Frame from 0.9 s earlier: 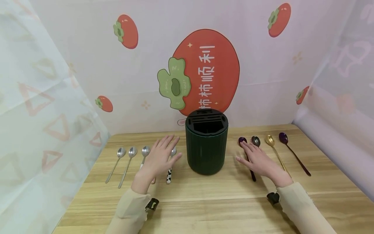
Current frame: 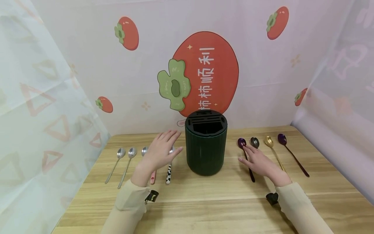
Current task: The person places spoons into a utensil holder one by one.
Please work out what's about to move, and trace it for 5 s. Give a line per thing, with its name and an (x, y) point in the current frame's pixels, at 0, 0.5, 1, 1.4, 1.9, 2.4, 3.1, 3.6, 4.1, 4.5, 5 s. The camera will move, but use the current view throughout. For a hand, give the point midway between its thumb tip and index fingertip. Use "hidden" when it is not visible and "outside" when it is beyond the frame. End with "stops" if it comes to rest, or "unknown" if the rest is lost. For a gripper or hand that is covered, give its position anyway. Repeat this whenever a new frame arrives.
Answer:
left hand: (181, 141) (183, 135) (185, 131) (187, 127) (190, 126) (194, 126) stops

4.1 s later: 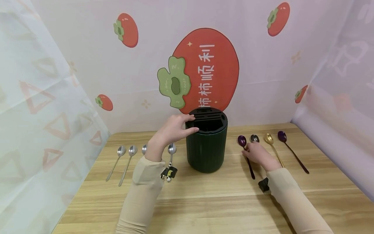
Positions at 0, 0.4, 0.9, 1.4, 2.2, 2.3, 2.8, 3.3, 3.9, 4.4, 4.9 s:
purple long-handled spoon: (247, 156) (247, 156) (247, 156) (247, 156) (247, 156) (247, 156) (247, 156) (247, 155) (247, 153) (248, 150) (247, 143)
right hand: (245, 152) (246, 152) (247, 153) (247, 152) (248, 151) (248, 151) (248, 149) (249, 150) (249, 148) (250, 145) (247, 138)

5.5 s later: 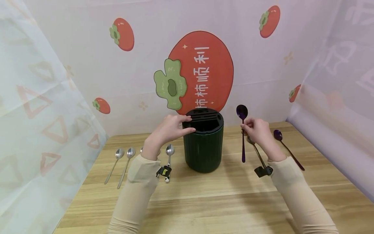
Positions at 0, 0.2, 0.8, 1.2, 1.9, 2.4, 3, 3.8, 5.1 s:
purple long-handled spoon: (243, 132) (242, 129) (241, 121) (239, 118) (240, 110) (237, 103) (234, 94) (229, 89) (222, 98)
right hand: (244, 127) (243, 123) (241, 116) (241, 113) (241, 106) (239, 98) (235, 89) (231, 84) (223, 93)

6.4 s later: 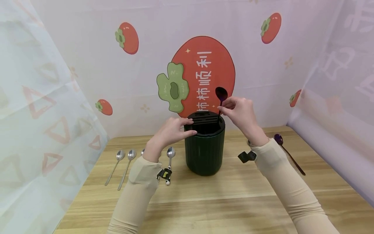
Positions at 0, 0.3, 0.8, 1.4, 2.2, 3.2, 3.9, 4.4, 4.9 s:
purple long-handled spoon: (220, 109) (220, 110) (220, 110) (220, 112) (217, 118) (204, 127) stops
right hand: (221, 107) (220, 108) (220, 111) (219, 113) (222, 118) (244, 124) (251, 135) (256, 141) (258, 146)

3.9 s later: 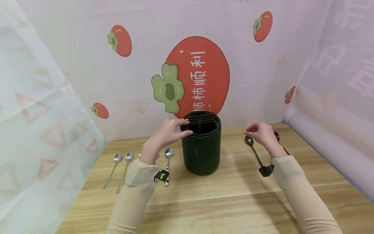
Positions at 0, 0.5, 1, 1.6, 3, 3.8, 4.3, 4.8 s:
right hand: (247, 133) (252, 139) (254, 144) (256, 149) (256, 155) (255, 155) (255, 155) (253, 152)

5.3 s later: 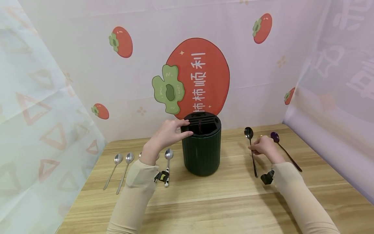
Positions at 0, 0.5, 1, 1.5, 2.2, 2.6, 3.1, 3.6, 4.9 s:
black long-handled spoon: (252, 151) (250, 148) (247, 143) (243, 138) (241, 132) (240, 129) (238, 123) (236, 118) (232, 105)
right hand: (251, 150) (249, 146) (246, 142) (244, 138) (241, 131) (240, 128) (238, 123) (236, 118) (231, 104)

